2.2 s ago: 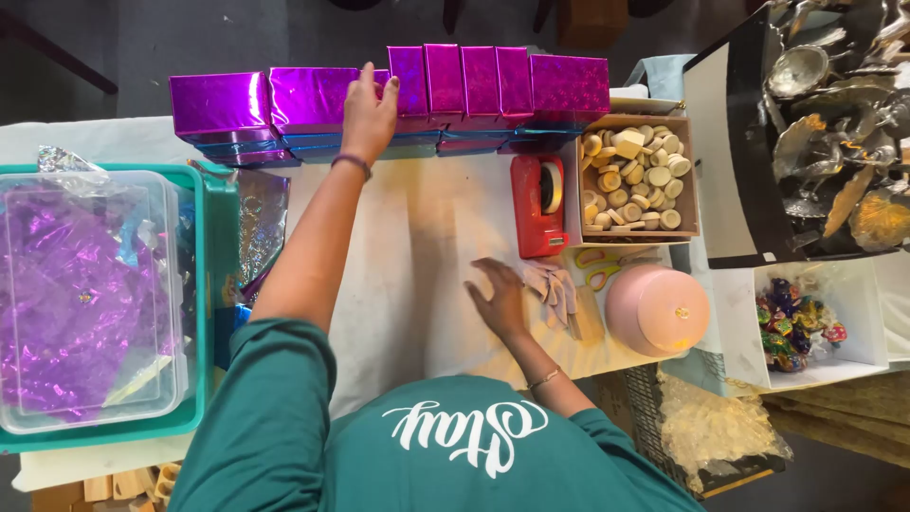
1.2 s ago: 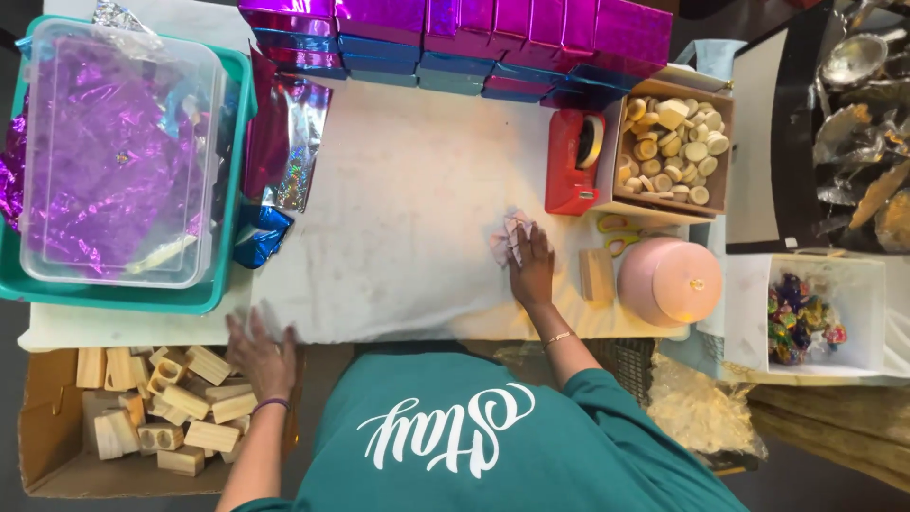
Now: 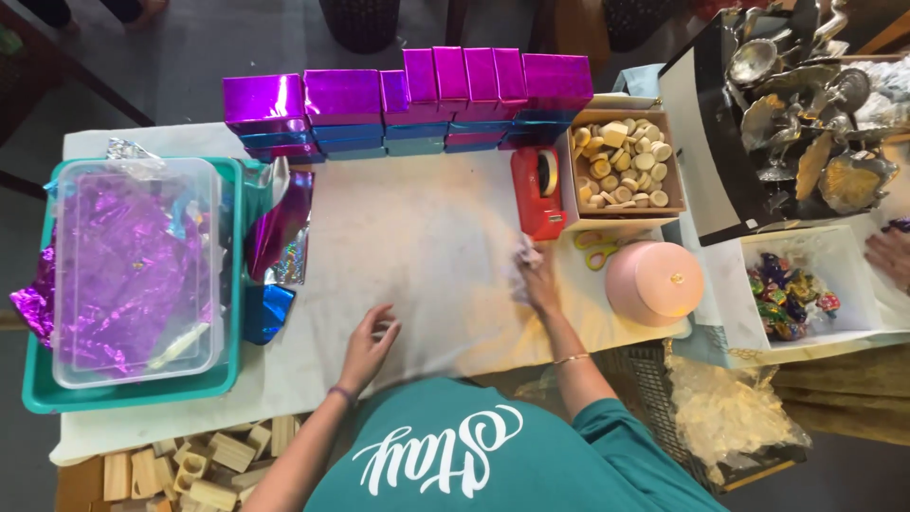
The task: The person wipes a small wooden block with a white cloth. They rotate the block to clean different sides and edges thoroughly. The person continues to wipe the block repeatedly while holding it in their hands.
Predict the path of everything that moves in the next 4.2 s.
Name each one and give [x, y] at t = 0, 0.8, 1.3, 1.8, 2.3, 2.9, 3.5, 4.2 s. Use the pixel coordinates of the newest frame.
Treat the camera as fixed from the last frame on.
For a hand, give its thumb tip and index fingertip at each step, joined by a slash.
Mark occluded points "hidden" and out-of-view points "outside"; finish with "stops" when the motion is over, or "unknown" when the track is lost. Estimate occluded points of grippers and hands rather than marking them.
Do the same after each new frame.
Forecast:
small wooden block with swivel lid: [523, 284] [456, 279] [424, 267] [423, 270] [411, 240] [381, 231] [379, 229] [416, 257]
white cloth: [526, 256] [441, 227] [409, 214] [419, 216] [442, 234] [387, 223] [394, 242] [418, 220]
left hand: [398, 326]/[392, 307] [436, 258]/[458, 263] [408, 249]/[430, 233] [408, 245]/[437, 240] [416, 246]/[416, 228] [374, 218]/[382, 204] [363, 224]/[388, 216] [395, 232]/[415, 226]
right hand: [518, 257]/[527, 244] [449, 237]/[449, 202] [426, 233]/[419, 205] [420, 251]/[413, 236] [461, 223]/[450, 217] [399, 261]/[400, 220] [398, 277]/[394, 233] [419, 236]/[420, 197]

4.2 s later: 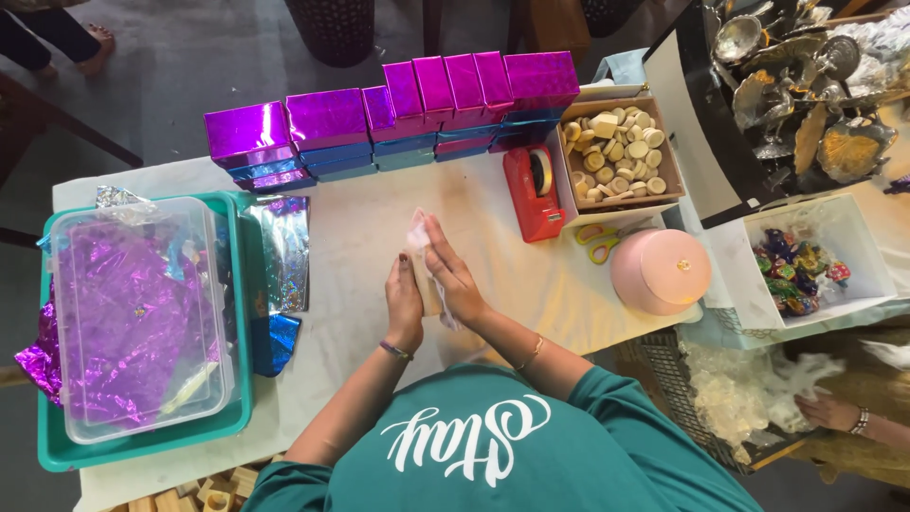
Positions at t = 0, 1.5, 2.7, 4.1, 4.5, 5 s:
small wooden block with swivel lid: [424, 280] [392, 279] [439, 292] [426, 282] [425, 294] [409, 290]
white cloth: [422, 245] [390, 263] [416, 253] [436, 245] [401, 244] [402, 237]
left hand: [399, 257]/[417, 249] [381, 256]/[396, 242] [413, 268]/[427, 253] [394, 264]/[423, 255] [404, 269]/[423, 254] [387, 265]/[408, 243]
right hand: [423, 260]/[419, 221] [407, 297]/[394, 265] [423, 238]/[412, 250] [435, 216]/[432, 235] [411, 269]/[391, 253] [412, 290]/[400, 251]

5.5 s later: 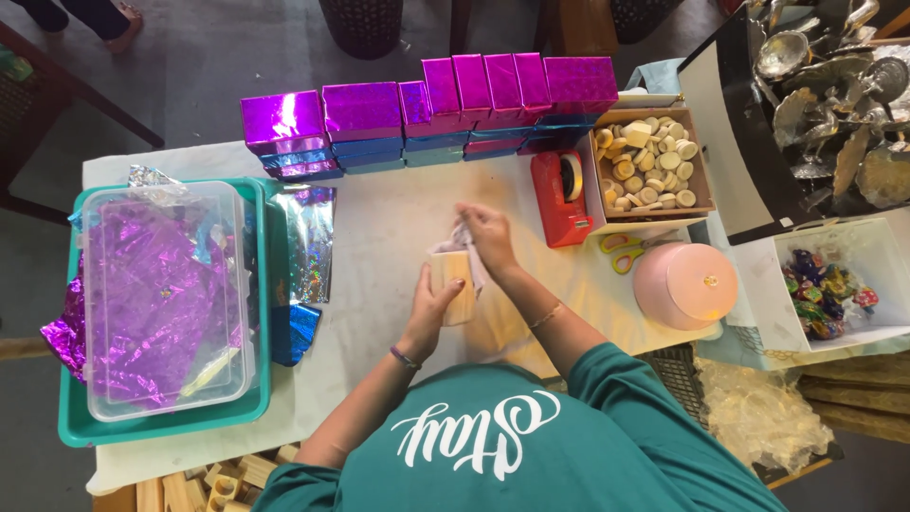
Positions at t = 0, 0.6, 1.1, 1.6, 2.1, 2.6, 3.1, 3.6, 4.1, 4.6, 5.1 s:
small wooden block with swivel lid: [454, 286] [455, 299] [432, 270] [450, 290] [436, 278] [432, 284] [458, 297] [416, 256] [441, 277] [446, 285] [441, 277]
white cloth: [464, 246] [447, 262] [476, 249] [440, 242] [426, 244] [422, 254] [461, 253] [443, 292] [437, 234] [439, 231] [435, 225]
left hand: [458, 278]/[450, 257] [434, 269]/[449, 265] [443, 270]/[427, 255] [449, 274]/[447, 264] [413, 250]/[416, 232] [411, 257]/[427, 247] [445, 259]/[451, 266] [399, 258]/[395, 238] [425, 257]/[420, 233] [428, 263]/[428, 247] [421, 255]/[431, 237]
right hand: [460, 210]/[455, 232] [441, 246]/[435, 239] [491, 228]/[495, 215] [443, 242]/[436, 242] [440, 264]/[429, 232] [432, 276]/[424, 239] [453, 252]/[444, 242] [444, 291]/[446, 255] [447, 238]/[440, 208] stops

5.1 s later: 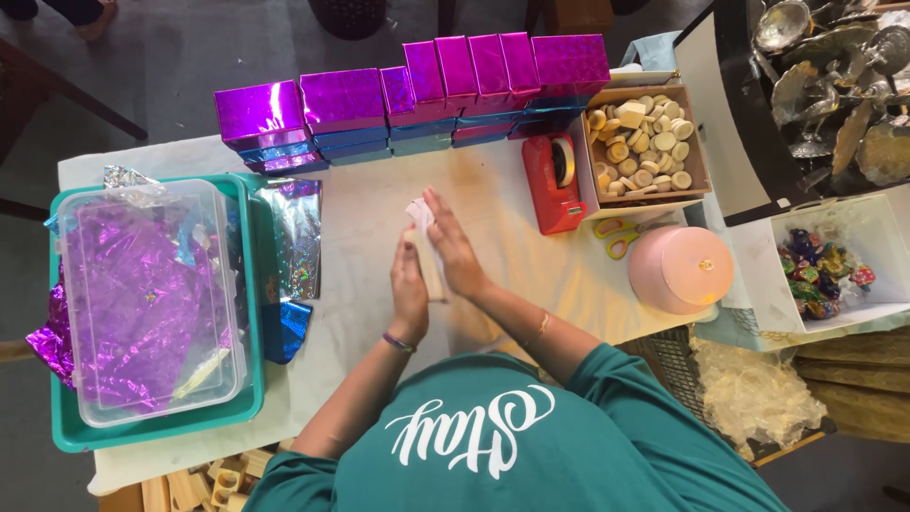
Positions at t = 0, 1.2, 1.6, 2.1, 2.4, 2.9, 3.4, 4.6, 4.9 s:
small wooden block with swivel lid: [429, 267] [416, 234] [432, 276] [400, 243] [439, 275] [443, 263] [420, 264] [470, 254] [477, 267]
white cloth: [421, 215] [450, 261] [427, 232] [407, 272] [427, 228] [481, 219] [426, 231] [511, 230] [499, 248]
left hand: [408, 246]/[418, 226] [401, 239]/[385, 217] [404, 247]/[414, 234] [371, 232]/[391, 222] [403, 246]/[432, 235] [457, 276]/[440, 250] [405, 260]/[417, 240] [445, 252]/[471, 253] [455, 257]/[480, 263]
right hand: [434, 225]/[427, 194] [449, 228]/[439, 236] [427, 252]/[422, 208] [420, 285]/[410, 243] [438, 223]/[423, 223] [498, 212]/[483, 203] [432, 255]/[428, 221] [515, 239]/[510, 229] [510, 260]/[495, 251]

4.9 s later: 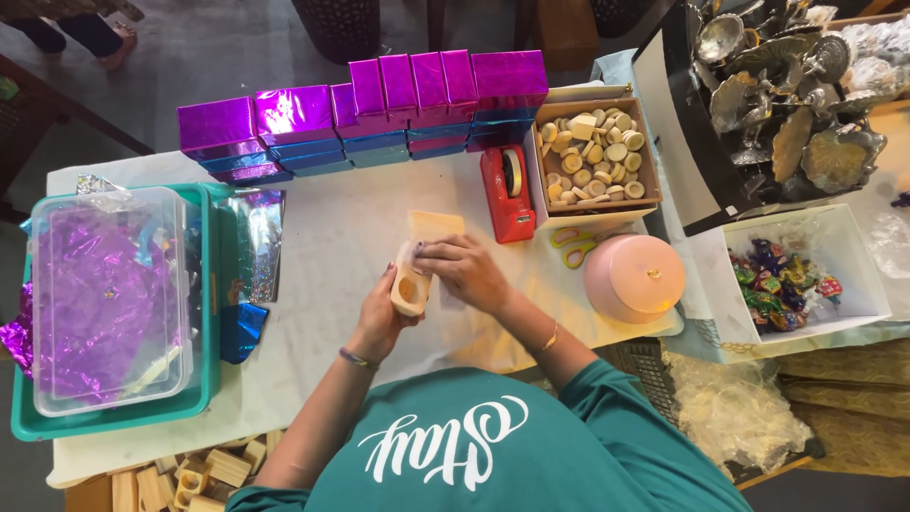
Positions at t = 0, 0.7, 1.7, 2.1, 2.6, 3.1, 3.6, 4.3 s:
small wooden block with swivel lid: [412, 277] [392, 271] [389, 252] [389, 276] [371, 250] [394, 246] [389, 271] [380, 259]
white cloth: [422, 257] [408, 262] [417, 278] [393, 282] [397, 293] [414, 294] [404, 252] [401, 297]
left hand: [389, 266]/[416, 273] [381, 262]/[391, 250] [385, 268]/[365, 234] [376, 262]/[390, 252] [370, 257]/[362, 233] [388, 252]/[380, 224] [385, 258]/[400, 249] [386, 262]/[385, 251]
right hand: [434, 270]/[417, 260] [407, 264]/[398, 253] [400, 279]/[391, 266] [403, 293]/[396, 287] [393, 280]/[385, 268] [409, 275]/[399, 264] [414, 271]/[397, 262] [404, 285]/[396, 274]

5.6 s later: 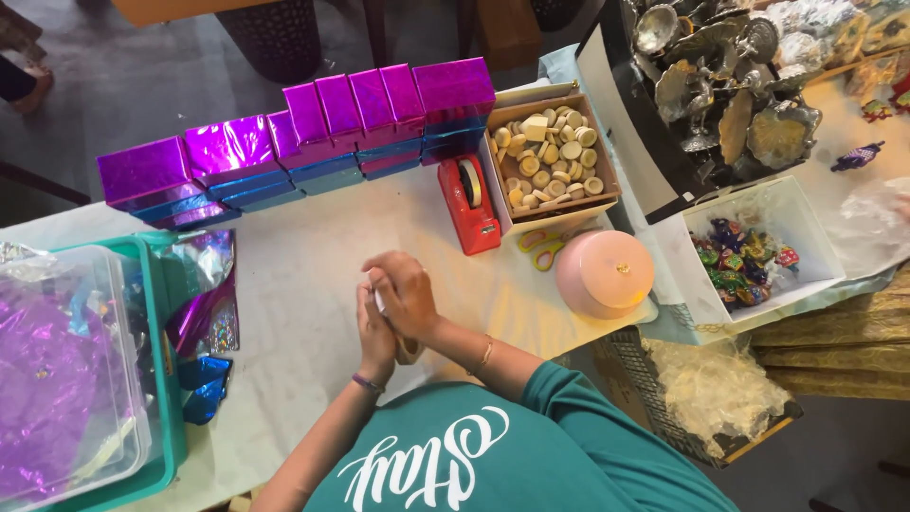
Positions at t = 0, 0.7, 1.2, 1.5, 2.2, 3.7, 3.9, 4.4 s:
small wooden block with swivel lid: [400, 330] [379, 318] [377, 327] [347, 296] [341, 298] [329, 320] [315, 308] [344, 312]
white cloth: [381, 300] [361, 270] [357, 277] [384, 303] [344, 281] [330, 312] [338, 318] [372, 315]
left hand: [367, 289]/[383, 282] [348, 289]/[367, 287] [345, 283]/[365, 283] [310, 265]/[329, 269] [307, 274]/[338, 266] [290, 294]/[305, 282] [268, 291]/[287, 278] [336, 286]/[311, 274]
right hand: [376, 272]/[369, 267] [361, 270]/[351, 258] [349, 271]/[349, 258] [371, 292]/[368, 291] [343, 324]/[332, 281] [336, 338]/[324, 291] [349, 352]/[332, 305] [370, 333]/[355, 299]

